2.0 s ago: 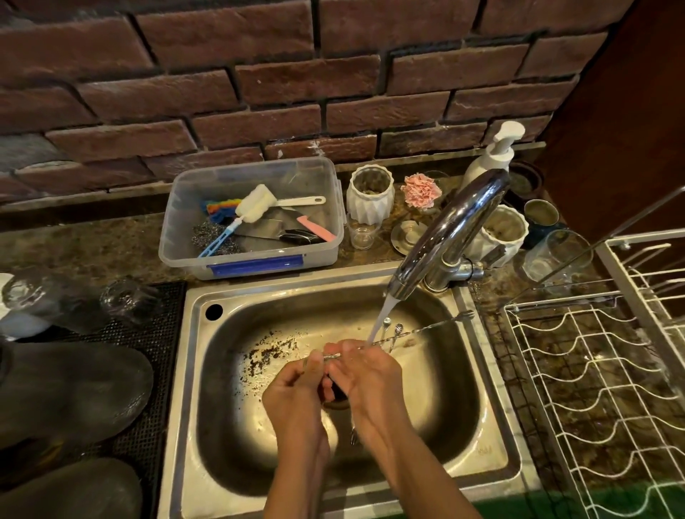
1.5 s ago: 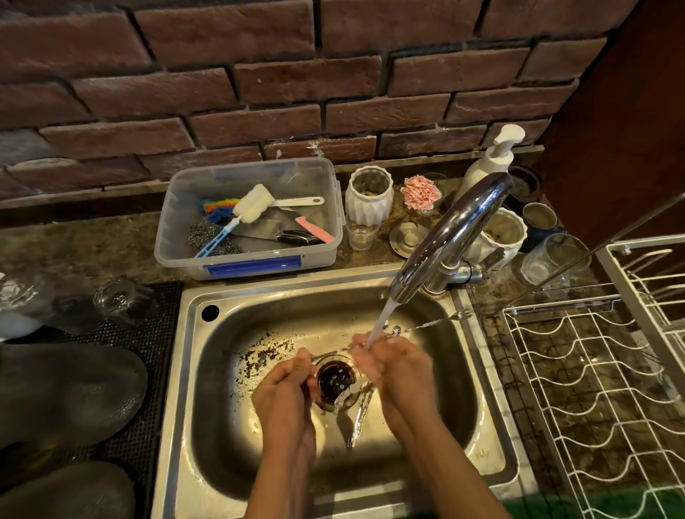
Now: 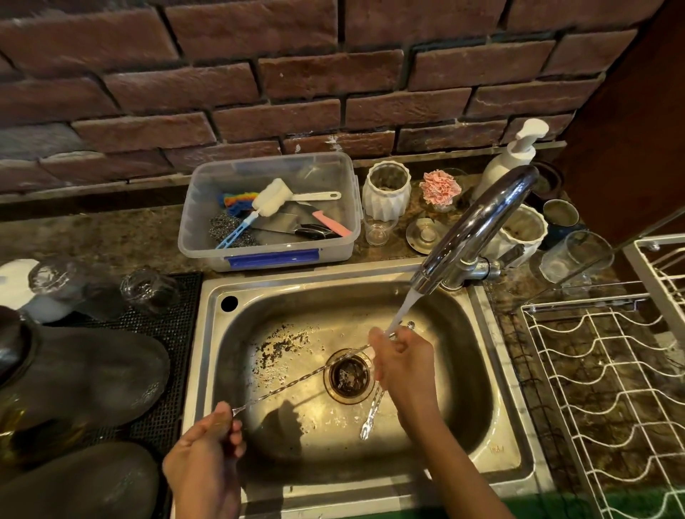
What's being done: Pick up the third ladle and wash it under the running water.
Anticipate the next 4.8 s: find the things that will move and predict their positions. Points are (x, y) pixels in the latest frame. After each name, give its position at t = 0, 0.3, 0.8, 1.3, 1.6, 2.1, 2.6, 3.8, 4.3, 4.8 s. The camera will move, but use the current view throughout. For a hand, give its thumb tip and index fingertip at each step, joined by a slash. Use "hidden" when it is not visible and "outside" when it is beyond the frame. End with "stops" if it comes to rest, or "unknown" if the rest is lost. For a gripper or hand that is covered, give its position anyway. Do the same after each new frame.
twisted metal bar spoon with fork end: (316, 371) (313, 379) (313, 383) (317, 376) (328, 369) (375, 357) (405, 337) (362, 345) (323, 352) (371, 381)
left hand: (230, 412)/(232, 409) (233, 415)/(236, 412) (236, 415)/(239, 414) (240, 404)/(243, 404) (256, 394)/(259, 393) (362, 351)/(371, 351) (355, 337)/(359, 332) (327, 351)/(334, 346) (285, 352)/(297, 349) (375, 359)/(379, 368)
right hand: (374, 329)/(376, 345) (375, 334)/(384, 351) (384, 339)/(381, 356) (386, 334)/(377, 350) (384, 336)/(375, 350) (390, 344)/(380, 359) (422, 332)/(413, 341) (410, 331)/(402, 336) (389, 340)/(384, 345) (376, 385)/(367, 391)

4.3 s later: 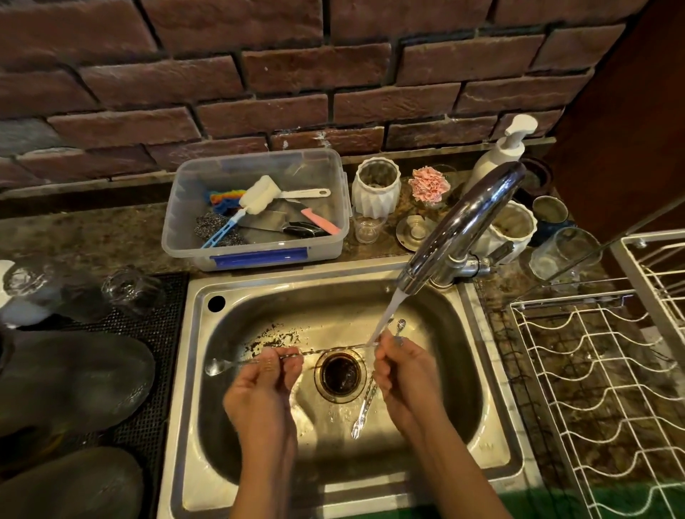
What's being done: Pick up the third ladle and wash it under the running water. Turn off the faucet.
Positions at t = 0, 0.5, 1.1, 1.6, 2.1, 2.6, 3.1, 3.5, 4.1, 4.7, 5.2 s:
twisted metal bar spoon with fork end: (310, 352) (361, 380) (391, 375) (383, 381) stops
left hand: (272, 353)/(284, 350) (365, 359)/(368, 367) (364, 356)/(374, 364) (345, 381)/(353, 380) (327, 398)/(334, 392) (342, 487)/(317, 448) (357, 501)/(330, 450) (356, 499)/(326, 453) (355, 498)/(326, 458) stops
right hand: (378, 339)/(372, 345) (365, 384)/(357, 391) (398, 368)/(392, 372) (388, 371)/(387, 376) (396, 378)/(392, 384) (417, 410)/(408, 409) (441, 375)/(440, 356) (505, 255)/(471, 257) (504, 241)/(486, 242) (498, 236)/(487, 240) (449, 309)/(446, 303)

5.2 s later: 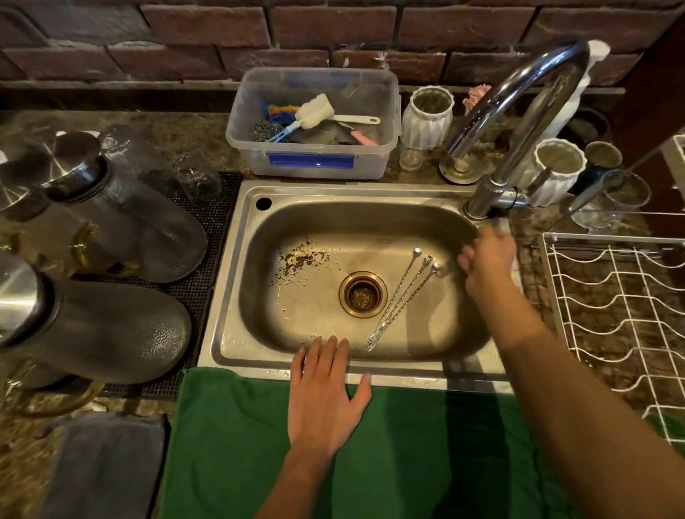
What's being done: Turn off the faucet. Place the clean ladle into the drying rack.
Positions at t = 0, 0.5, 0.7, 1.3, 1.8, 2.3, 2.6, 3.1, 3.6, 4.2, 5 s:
twisted metal bar spoon with fork end: (404, 306) (404, 306) (403, 305) (406, 300) (526, 347) outside outside outside outside outside outside
left hand: (366, 371)/(344, 347) (366, 378)/(351, 349) (364, 379)/(348, 347) (364, 375)/(346, 349) (373, 377)/(360, 347) (545, 432)/(511, 387) (524, 437)/(512, 382) (519, 433)/(509, 382) (520, 429)/(510, 380) (517, 429)/(513, 379) (516, 419)/(506, 385)
right hand: (481, 231)/(478, 229) (422, 304)/(420, 303) (407, 299)/(410, 303) (411, 292)/(415, 295) (530, 321)/(523, 326) outside outside outside outside (462, 227)/(458, 238) (402, 290)/(412, 284)

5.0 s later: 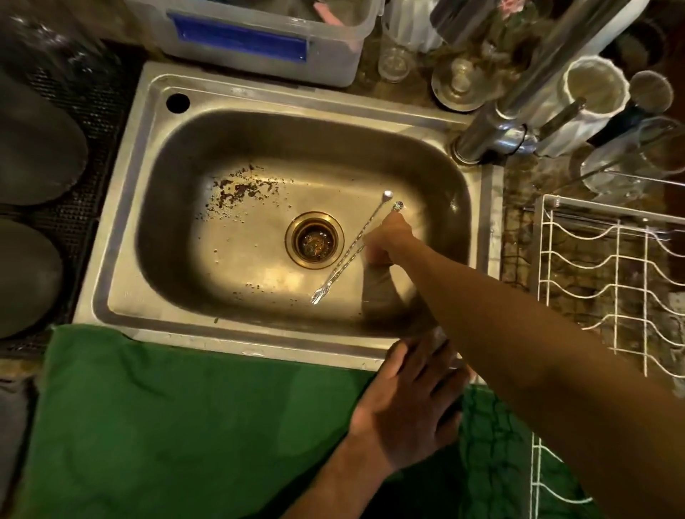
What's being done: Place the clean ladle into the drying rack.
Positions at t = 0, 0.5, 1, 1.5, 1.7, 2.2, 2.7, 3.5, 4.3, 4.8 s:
twisted metal bar spoon with fork end: (359, 251) (362, 248) (391, 252) hidden outside outside outside outside stops
right hand: (362, 241)/(375, 235) (374, 237)/(376, 233) (406, 220)/(408, 216) unknown

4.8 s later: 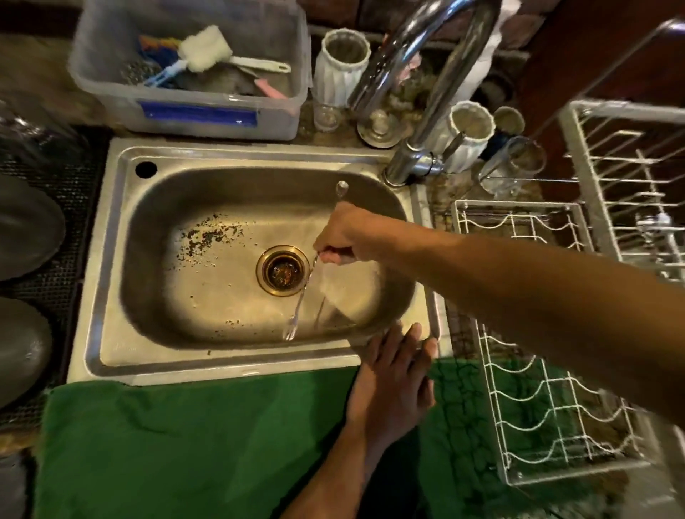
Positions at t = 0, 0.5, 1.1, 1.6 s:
twisted metal bar spoon with fork end: (315, 262) (628, 330) outside (677, 334)
right hand: (319, 249)/(323, 253) (590, 253)/(603, 268) (657, 303)/outside (636, 303)/(674, 325)

